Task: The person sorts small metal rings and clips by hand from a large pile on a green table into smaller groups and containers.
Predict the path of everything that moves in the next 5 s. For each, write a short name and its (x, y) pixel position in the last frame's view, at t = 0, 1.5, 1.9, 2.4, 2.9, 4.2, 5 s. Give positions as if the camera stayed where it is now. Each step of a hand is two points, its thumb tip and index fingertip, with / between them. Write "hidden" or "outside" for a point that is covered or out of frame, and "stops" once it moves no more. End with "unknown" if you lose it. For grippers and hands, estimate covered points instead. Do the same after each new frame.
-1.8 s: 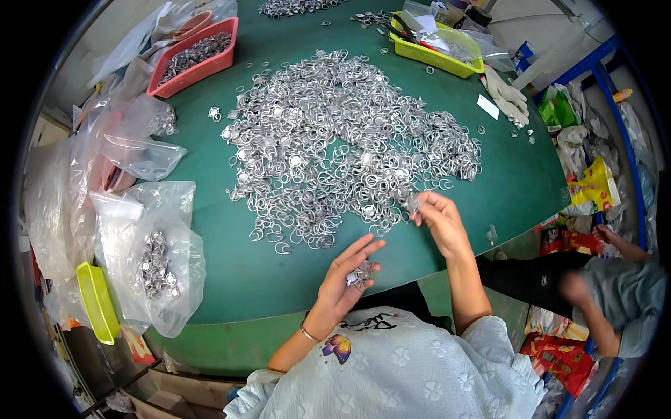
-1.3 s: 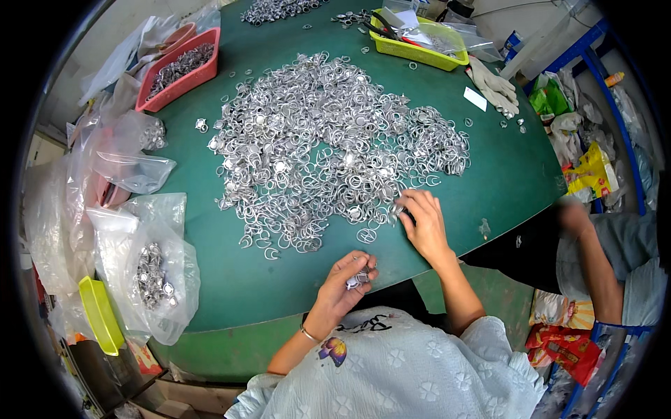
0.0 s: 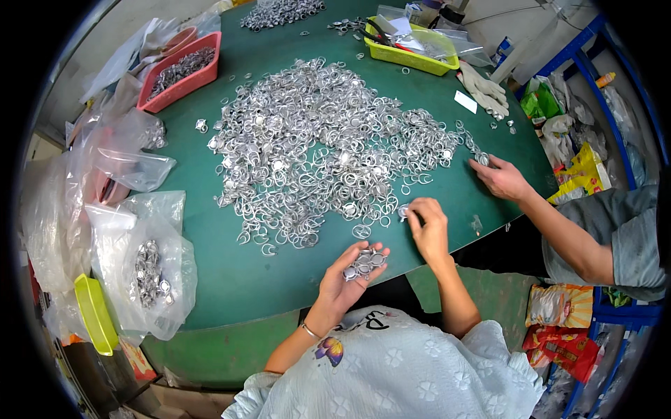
left hand: (354, 248)/(367, 241) (355, 229)/(355, 196) (301, 227)/(303, 215) (342, 238)/(348, 219) (299, 248)/(302, 228) (322, 265)/(339, 258) (330, 276)/(339, 257)
right hand: (410, 211)/(411, 205) (353, 189)/(357, 168) (327, 245)/(315, 221) (392, 160)/(392, 148) (416, 168)/(420, 164) (344, 254)/(347, 244) (369, 216)/(373, 213)

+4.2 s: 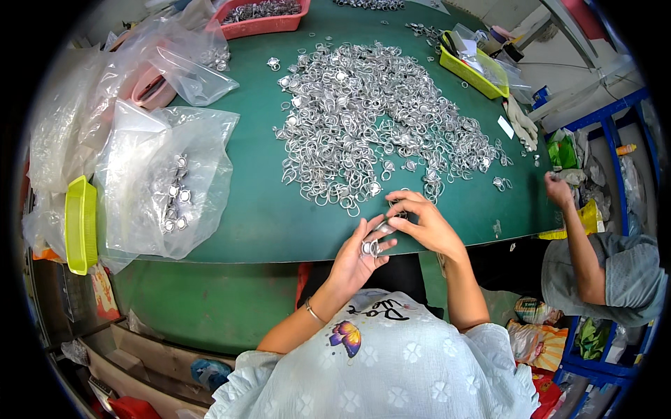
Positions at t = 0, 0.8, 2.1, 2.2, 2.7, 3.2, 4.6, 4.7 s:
handful of silver metal clips: (370, 248) (365, 253) (376, 236) (372, 236) (377, 255) (374, 253) (358, 234) (355, 231)
left hand: (370, 221)/(384, 221) (374, 234)/(382, 220) (379, 213)/(391, 211) (375, 211)/(390, 211) (384, 239)/(390, 235) (376, 235)/(377, 243) (358, 219)/(363, 204) (353, 213)/(358, 197)
right hand: (394, 216)/(396, 209) (420, 191)/(423, 189) (415, 167)/(420, 165) (411, 180)/(414, 178) (370, 203)/(367, 182) (356, 195)/(361, 186) (367, 170)/(371, 165) (374, 174)/(377, 171)

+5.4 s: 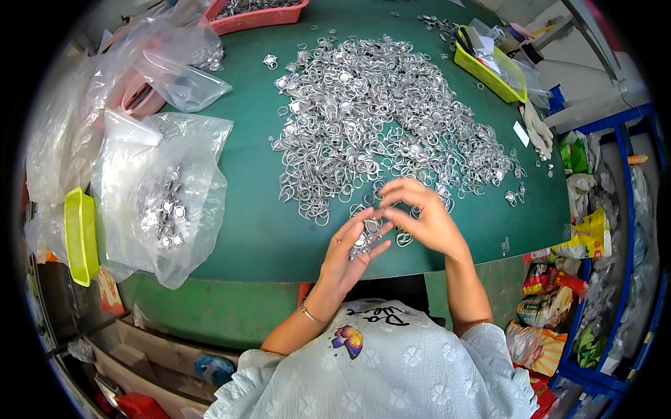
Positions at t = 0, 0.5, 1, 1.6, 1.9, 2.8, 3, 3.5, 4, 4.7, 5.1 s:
handful of silver metal clips: (364, 240) (366, 242) (364, 241) (363, 247) (366, 247) (183, 216) hidden hidden hidden hidden hidden
small tangled cluster of metal clips: hidden hidden (426, 184) (419, 178) (442, 169) (537, 215) (538, 215) stops
left hand: (359, 224)/(369, 208) (360, 230)/(367, 221) (354, 230)/(360, 222) (357, 233)/(362, 225) (360, 232)/(365, 223) (170, 215)/(172, 207) (160, 218)/(142, 216) (453, 189)/(462, 164) (397, 184)/(412, 166) (393, 210)/(398, 189) (433, 228)/(446, 233)
right hand: (393, 210)/(390, 203) (404, 198)/(406, 184) (429, 186)/(431, 180) (409, 190)/(418, 181) (438, 174)/(437, 172) (539, 219)/(541, 219) (532, 208)/(534, 204) (469, 150)/(482, 137) (432, 215)/(435, 194) (493, 192)/(493, 189) (465, 221)/(466, 213)

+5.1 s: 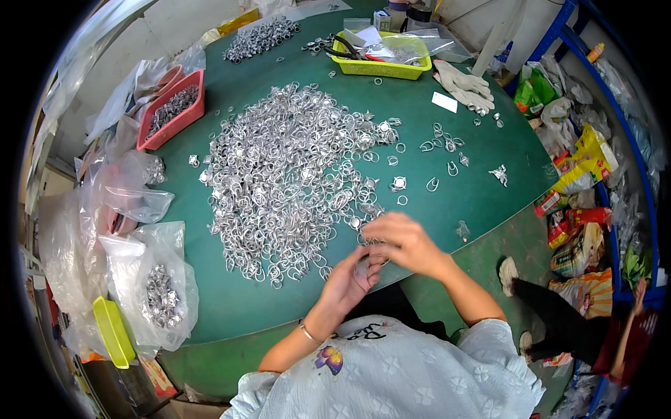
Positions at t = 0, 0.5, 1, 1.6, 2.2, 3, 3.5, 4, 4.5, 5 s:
left hand: (355, 249)/(372, 248) (369, 259)/(379, 243) (353, 252)/(362, 237) (362, 254)/(374, 251) (364, 261)/(370, 267) (363, 260)/(379, 252) (363, 261)/(377, 253) (361, 261)/(374, 251) (358, 254)/(368, 244) (356, 254)/(362, 239)
right hand: (384, 230)/(381, 222) (391, 230)/(393, 231) (387, 241)/(385, 233) (389, 228)/(386, 220) (420, 189)/(421, 179) (403, 196)/(406, 193) (402, 215)/(401, 205) (410, 193)/(411, 182) (379, 219)/(374, 203) (374, 229)/(373, 215)

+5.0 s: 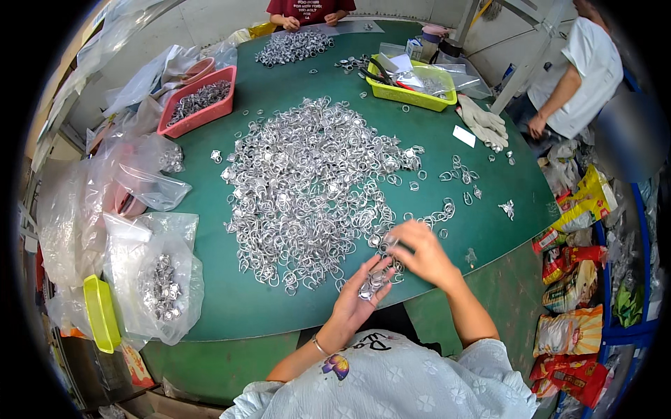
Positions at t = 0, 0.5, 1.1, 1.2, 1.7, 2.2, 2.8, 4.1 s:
handful of silver metal clips: (372, 285) (370, 298) (371, 298) (368, 299) (363, 283) (369, 289) (371, 289) (381, 293)
left hand: (372, 270)/(377, 257) (367, 278)/(380, 279) (371, 280)/(379, 283) (367, 279)/(378, 279) (353, 264)/(370, 260) (367, 278)/(373, 276) (379, 285)/(383, 264) (377, 278)/(393, 272)
right hand: (392, 248)/(392, 235) (402, 234)/(404, 227) (389, 239)/(391, 232) (392, 235)/(396, 231) (392, 228)/(391, 216) (403, 199)/(399, 189) (420, 214)/(419, 204) (392, 190)/(399, 188)

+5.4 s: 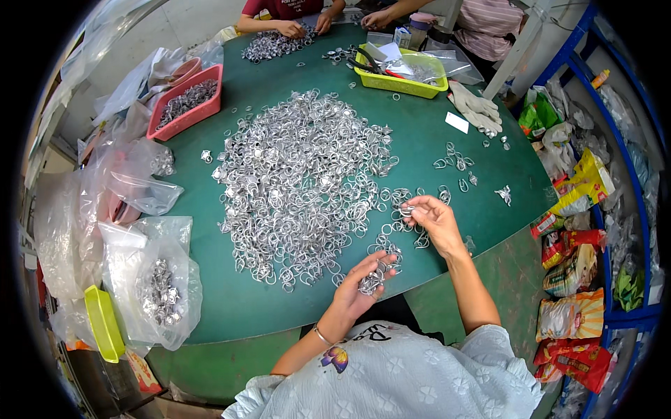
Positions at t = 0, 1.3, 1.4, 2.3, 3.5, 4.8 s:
handful of silver metal clips: (372, 279) (368, 263) (368, 263) (354, 267) (359, 279) (368, 262)
left hand: (374, 263)/(382, 252) (381, 248)/(382, 247) (381, 248)/(382, 248) (362, 251)/(364, 248) (364, 258)/(371, 244) (374, 240)/(378, 235)
right hand: (412, 210)/(409, 203) (392, 241)/(389, 236) (392, 240)/(388, 236) (410, 224)/(403, 228) (390, 200)/(390, 194) (387, 249)/(376, 229)

